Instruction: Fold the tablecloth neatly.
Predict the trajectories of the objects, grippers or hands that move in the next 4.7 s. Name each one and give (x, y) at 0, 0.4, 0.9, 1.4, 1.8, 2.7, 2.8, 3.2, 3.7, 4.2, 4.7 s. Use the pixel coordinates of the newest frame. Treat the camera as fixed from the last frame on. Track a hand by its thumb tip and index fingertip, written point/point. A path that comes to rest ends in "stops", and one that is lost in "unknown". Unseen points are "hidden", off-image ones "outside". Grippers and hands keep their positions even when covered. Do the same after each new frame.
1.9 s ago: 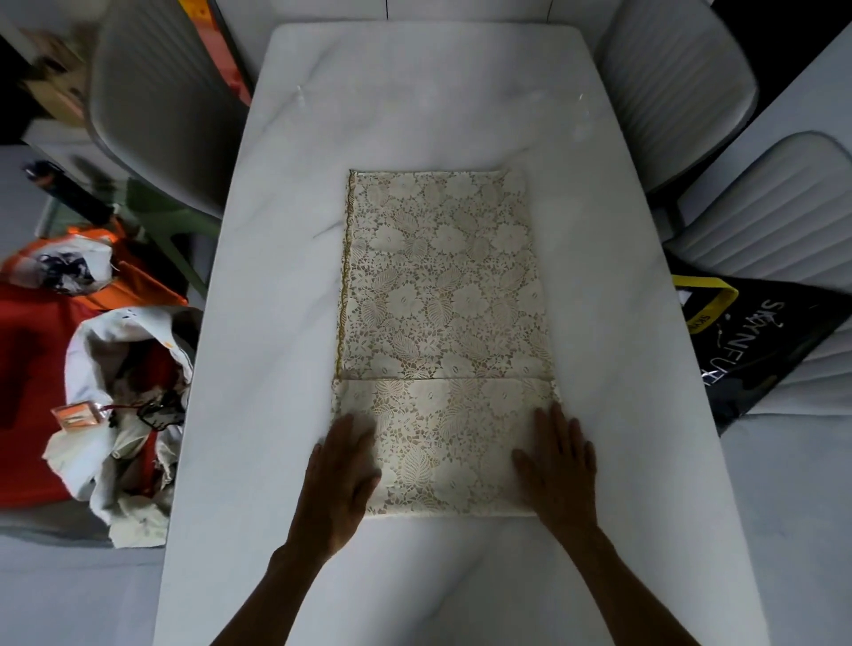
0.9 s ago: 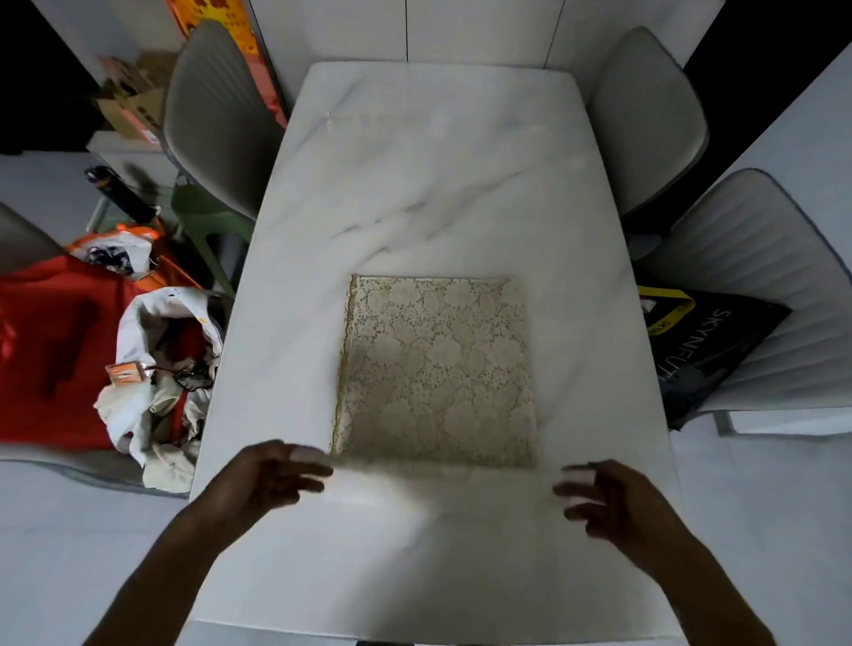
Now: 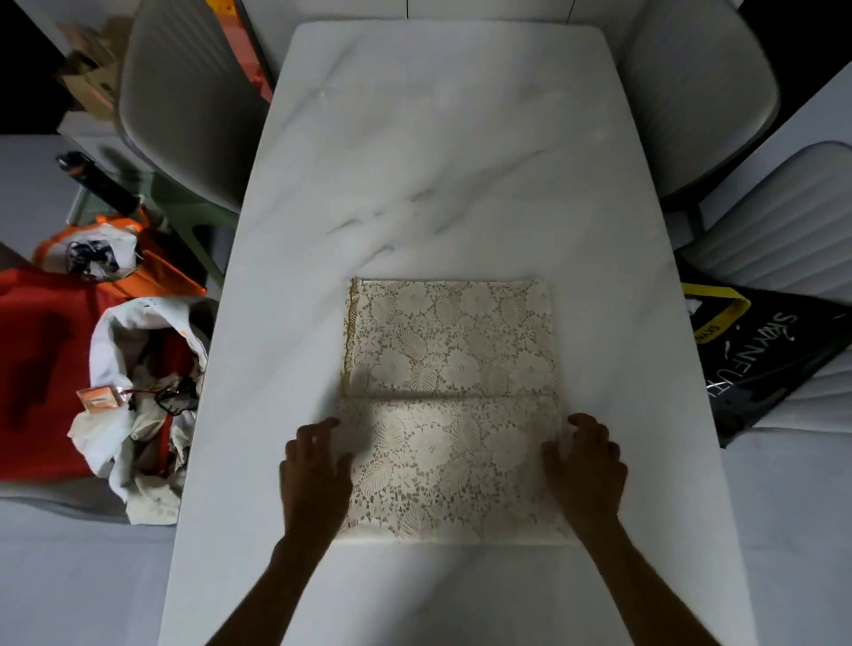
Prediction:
cream lace tablecloth: (450, 410) (447, 409) (449, 409) (453, 413) (456, 417) (472, 512) (476, 533) (465, 471) (464, 459) (497, 327) (509, 435)
left hand: (357, 464)/(347, 429) (403, 450)/(397, 396) (356, 407)/(374, 391) (366, 523)/(366, 480) (350, 525)/(330, 514) (311, 618)/(329, 610) (306, 603)/(321, 604) (337, 418)/(342, 410) (383, 495)/(382, 455) (380, 494)/(380, 447) (438, 553)/(435, 523)
right hand: (543, 447)/(562, 425) (466, 444)/(486, 392) (530, 401)/(532, 399) (524, 523)/(537, 486) (566, 529)/(574, 529) (636, 618)/(625, 606) (646, 597)/(631, 600) (601, 427)/(595, 424) (551, 463)/(560, 449) (562, 397)/(566, 397) (558, 623)/(544, 574)

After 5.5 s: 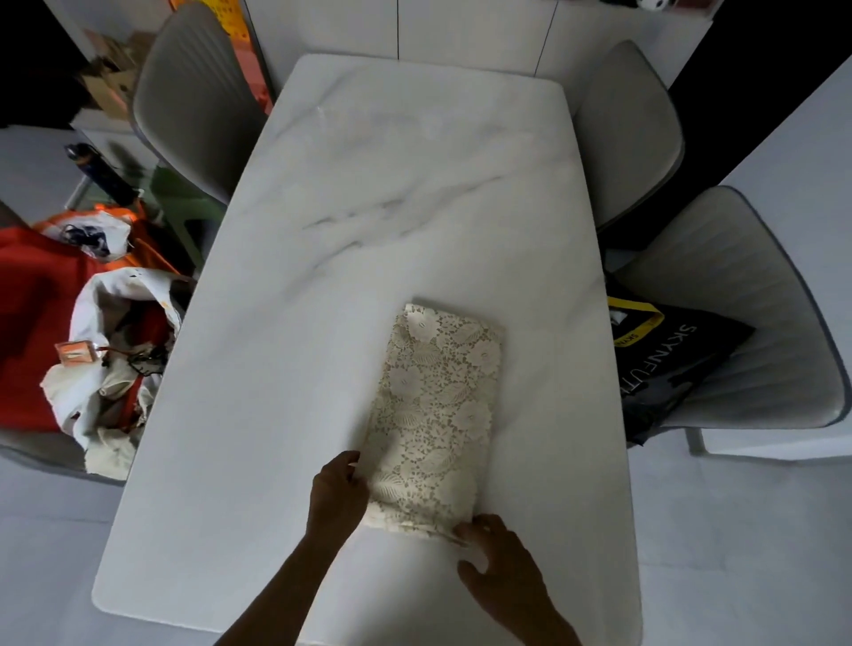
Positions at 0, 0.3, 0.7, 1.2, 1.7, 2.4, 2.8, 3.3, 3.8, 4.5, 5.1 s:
cream lace tablecloth: (430, 422) (433, 421) (438, 418) (442, 418) (437, 420) (432, 433) (435, 408) (436, 394) stops
left hand: (359, 482)/(371, 461) (403, 413)/(394, 410) (401, 411)/(396, 400) (384, 455)/(375, 421) (367, 488)/(375, 457) (350, 523)/(382, 468) (375, 458)/(369, 469) (377, 420)/(364, 440) (378, 413)/(376, 402) (396, 393)/(398, 384) (384, 403)/(395, 392)
right hand: (458, 559)/(454, 523) (492, 495)/(487, 475) (473, 435)/(476, 391) (443, 496)/(452, 426) (462, 524)/(462, 503) (485, 532)/(474, 486) (479, 483)/(471, 478) (489, 430)/(489, 452) (446, 450)/(444, 418) (461, 407)/(467, 403) (459, 473)/(455, 423)

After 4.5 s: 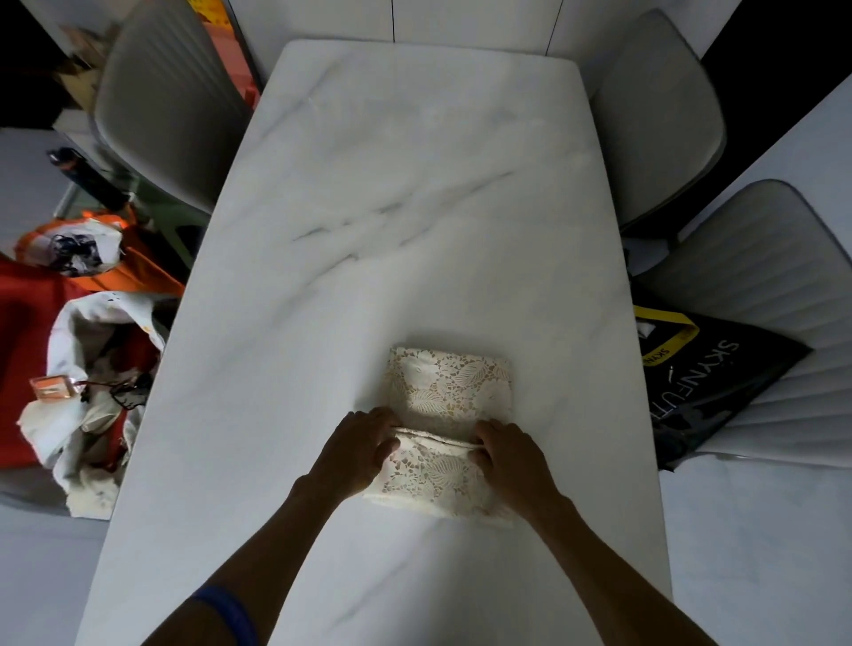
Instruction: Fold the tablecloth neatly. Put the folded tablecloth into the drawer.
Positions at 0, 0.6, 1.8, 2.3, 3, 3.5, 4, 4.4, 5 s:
cream lace tablecloth: (443, 433) (444, 428) (449, 488) (447, 477) (438, 471) (448, 474) (446, 523) (470, 491) outside
left hand: (397, 435)/(399, 423) (385, 445)/(396, 433) (390, 489)/(369, 512) (385, 450)/(373, 481) (422, 485)/(420, 443) (414, 485)/(389, 426) (381, 515)/(391, 476) (383, 505)/(389, 456) outside
right hand: (471, 449)/(478, 442) (471, 525)/(464, 465) (496, 492)/(509, 439) (498, 463)/(514, 425) (429, 488)/(441, 443) (484, 479)/(499, 443) (506, 526)/(499, 500) (554, 492)/(546, 436) outside

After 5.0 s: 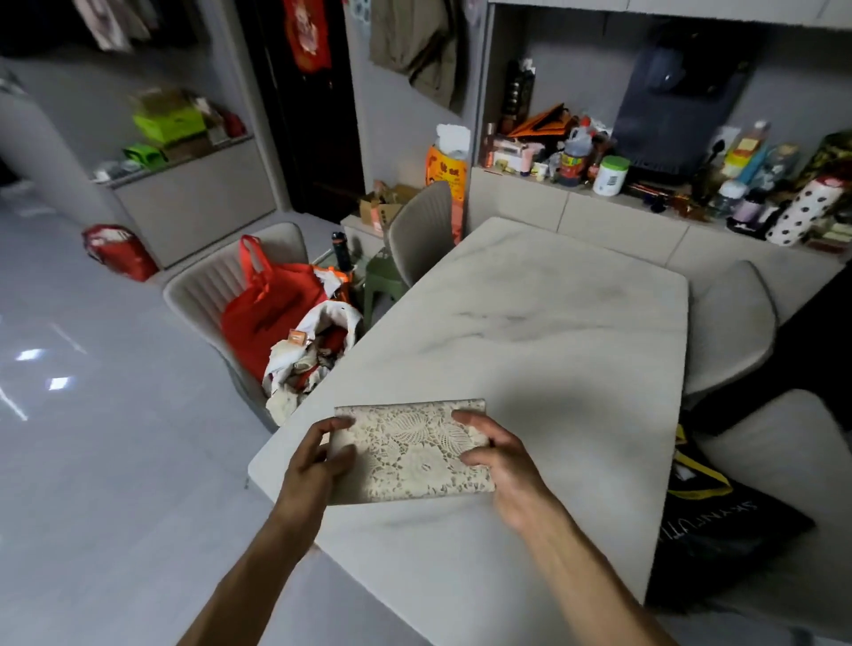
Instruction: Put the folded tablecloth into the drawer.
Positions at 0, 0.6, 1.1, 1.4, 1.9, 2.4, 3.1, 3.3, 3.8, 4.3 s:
cream lace tablecloth: (410, 452) outside outside outside outside outside outside outside outside outside
left hand: (344, 452)/(345, 426) outside outside outside outside outside outside outside outside outside
right hand: (452, 468)/(440, 422) outside outside outside outside outside outside outside outside outside

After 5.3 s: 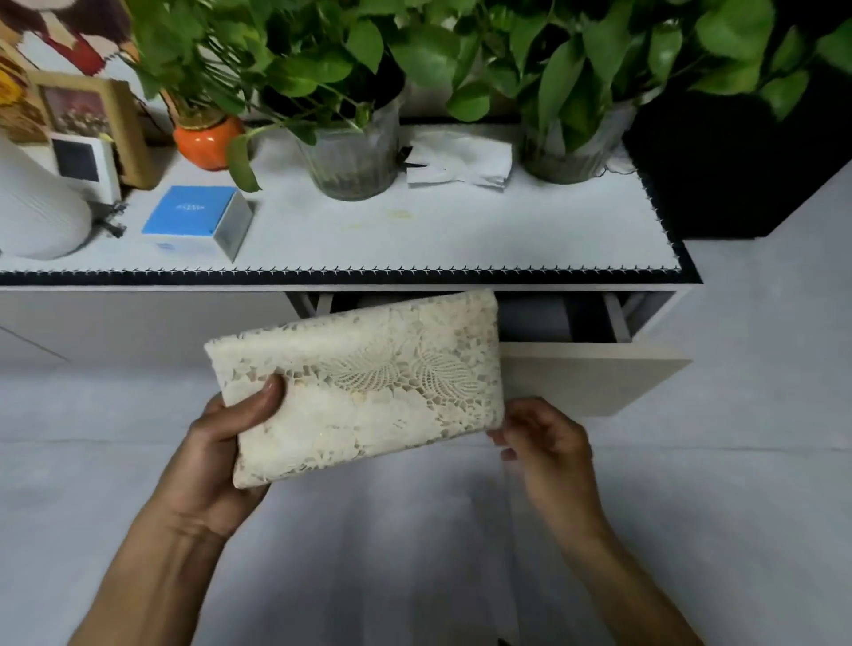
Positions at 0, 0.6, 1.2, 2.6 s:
cream lace tablecloth: (362, 386) (428, 349) (464, 400) hidden
light gray cabinet drawer: (513, 366) (462, 460) (462, 460) (468, 327)
left hand: (277, 388)/(303, 361) (359, 339)/(384, 330) (401, 405)/(393, 364) (412, 377)/(417, 360)
right hand: (505, 420)/(492, 413) (542, 407)/(542, 359) (520, 410)/(522, 380) (501, 367)/(519, 315)

